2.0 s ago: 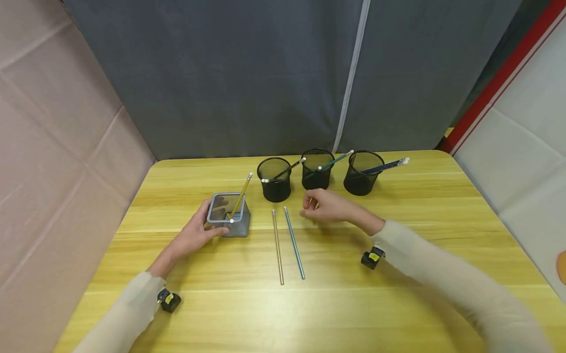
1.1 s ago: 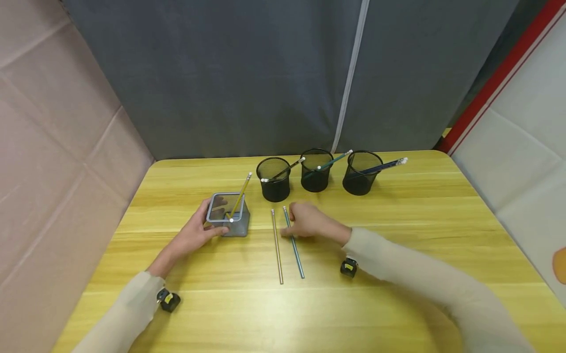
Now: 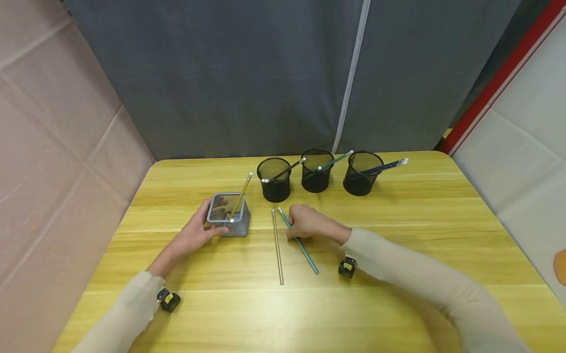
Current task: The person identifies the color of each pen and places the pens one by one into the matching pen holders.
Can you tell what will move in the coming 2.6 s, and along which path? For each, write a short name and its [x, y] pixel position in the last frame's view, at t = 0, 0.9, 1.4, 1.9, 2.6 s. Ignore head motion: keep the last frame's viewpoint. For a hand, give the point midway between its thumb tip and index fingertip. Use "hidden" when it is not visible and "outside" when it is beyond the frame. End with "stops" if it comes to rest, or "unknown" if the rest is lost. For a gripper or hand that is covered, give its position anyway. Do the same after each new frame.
teal pencil: [299, 241] [305, 230] [306, 227] [309, 222] [317, 208]
right hand: [293, 233] [299, 220] [301, 215] [306, 210] [315, 197]

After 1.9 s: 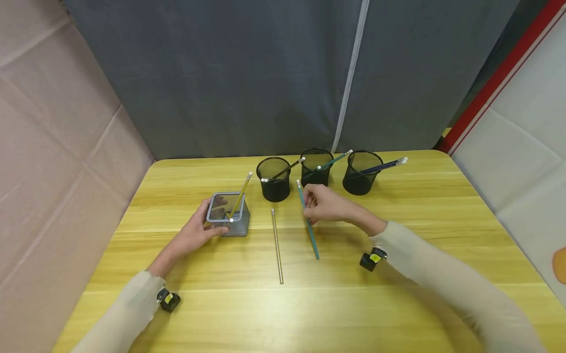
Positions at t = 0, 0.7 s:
teal pencil: [309, 222] [316, 207]
right hand: [305, 210] [315, 196]

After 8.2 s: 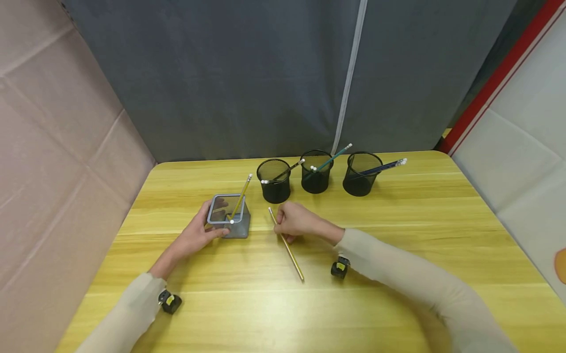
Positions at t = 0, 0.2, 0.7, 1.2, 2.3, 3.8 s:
yellow pencil: [287, 244] [288, 243] [288, 241] [288, 236] [282, 229] [261, 197]
right hand: [277, 229] [278, 227] [279, 224] [278, 219] [270, 212] [254, 181]

